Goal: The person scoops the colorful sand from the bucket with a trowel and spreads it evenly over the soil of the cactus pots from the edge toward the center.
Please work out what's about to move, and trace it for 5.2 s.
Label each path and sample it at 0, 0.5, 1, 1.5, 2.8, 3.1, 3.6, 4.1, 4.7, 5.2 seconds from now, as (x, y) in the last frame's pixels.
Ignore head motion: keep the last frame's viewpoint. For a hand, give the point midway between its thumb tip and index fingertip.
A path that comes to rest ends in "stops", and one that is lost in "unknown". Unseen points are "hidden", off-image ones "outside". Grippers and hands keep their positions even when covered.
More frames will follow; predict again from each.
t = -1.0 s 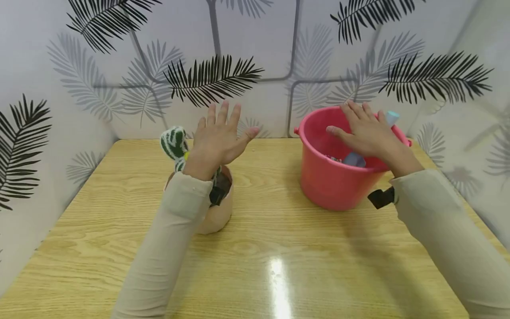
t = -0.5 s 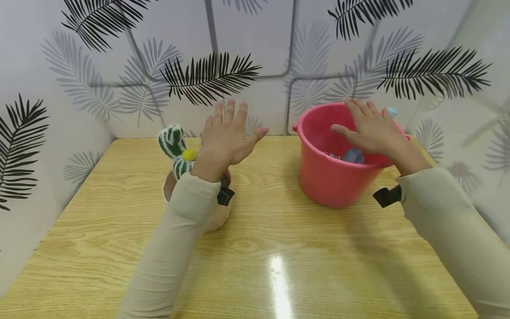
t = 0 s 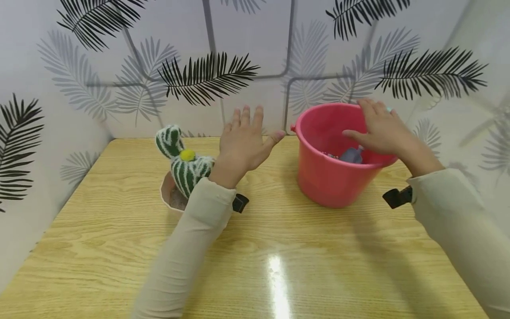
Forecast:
light blue plastic trowel: (359, 150) (359, 150) (359, 150) (361, 139) (354, 138) (355, 135) (345, 130) (346, 128) (340, 129) (341, 132)
left hand: (271, 122) (287, 128) (295, 133) (298, 138) (305, 141) stops
right hand: (345, 119) (362, 115) (380, 111) (374, 111) (349, 118) (358, 108) (344, 105) (346, 105) (340, 110) (341, 112)

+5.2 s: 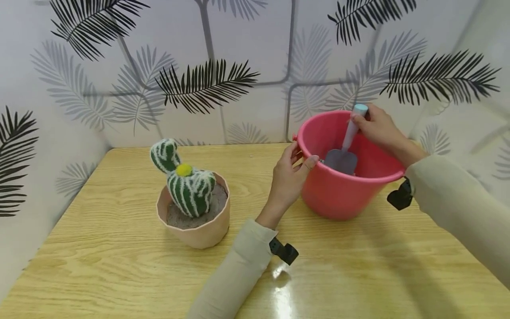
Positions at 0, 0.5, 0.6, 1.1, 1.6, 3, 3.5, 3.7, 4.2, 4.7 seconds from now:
light blue plastic trowel: (347, 144) (347, 144) (347, 144) (347, 151) (350, 154) (357, 149) (362, 147) (363, 147) (367, 143) (371, 135)
right hand: (345, 119) (345, 118) (345, 118) (341, 125) (341, 128) (350, 120) (358, 118) (361, 117) (369, 111) (376, 98)

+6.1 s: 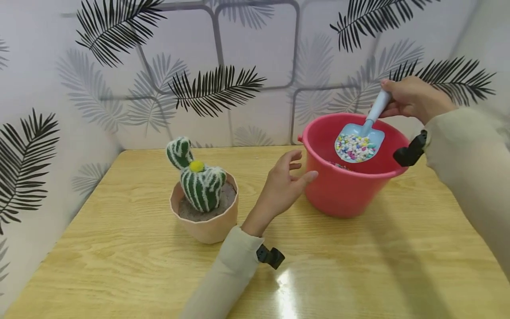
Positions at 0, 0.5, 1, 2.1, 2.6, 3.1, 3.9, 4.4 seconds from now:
light blue plastic trowel: (368, 124) (347, 121) (324, 123) (289, 127) (277, 130) (265, 141) (262, 142) (257, 146)
knitted cactus in a peach pot: (204, 202) (204, 202) (204, 202) (204, 202) (204, 202) (203, 202) (218, 198) (220, 199)
left hand: (306, 161) (291, 173) (267, 183) (216, 209) (196, 207) (189, 200) (204, 196) (206, 195)
right hand: (370, 93) (349, 89) (330, 90) (292, 95) (282, 99) (272, 107) (272, 107) (266, 111)

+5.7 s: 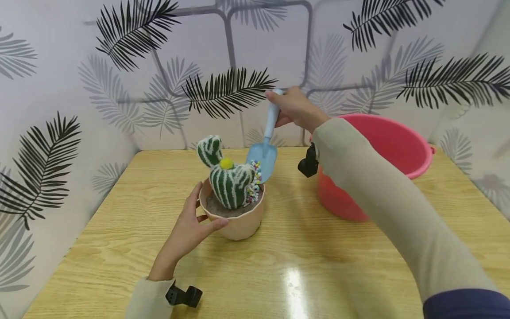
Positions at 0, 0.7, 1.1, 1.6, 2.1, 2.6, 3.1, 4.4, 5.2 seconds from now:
light blue plastic trowel: (266, 142) (263, 145) (261, 146) (267, 138) (278, 133) (293, 126) (307, 117) (355, 107) (374, 117)
right hand: (269, 103) (262, 108) (256, 110) (263, 104) (279, 94) (296, 86) (312, 77) (370, 60) (383, 74)

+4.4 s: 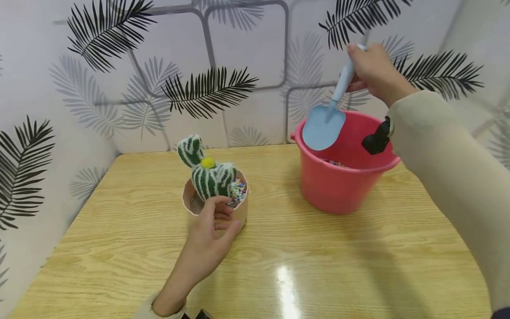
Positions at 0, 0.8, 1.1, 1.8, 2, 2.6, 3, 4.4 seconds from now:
light blue plastic trowel: (332, 105) (350, 113) (358, 116) (370, 126) (369, 128) (368, 133) (364, 135) (347, 136)
left hand: (239, 208) (258, 206) (266, 203) (282, 186) (286, 181) (298, 176) (303, 169) (313, 150)
right hand: (344, 58) (356, 72) (364, 74) (372, 86) (371, 89) (369, 98) (362, 103) (341, 112)

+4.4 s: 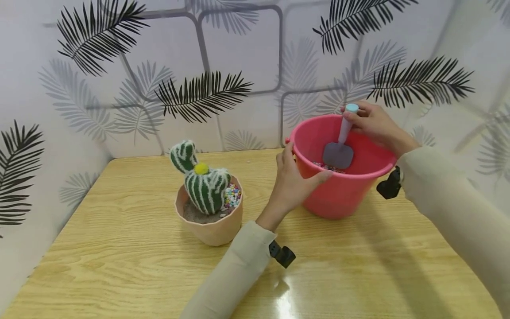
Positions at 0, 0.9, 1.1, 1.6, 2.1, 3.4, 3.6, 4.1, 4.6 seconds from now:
light blue plastic trowel: (342, 140) (340, 144) (339, 148) (337, 149) (339, 153) (346, 150) (348, 147) (352, 147) (358, 140)
right hand: (336, 116) (335, 118) (335, 122) (333, 122) (330, 126) (338, 119) (340, 116) (350, 115) (362, 106)

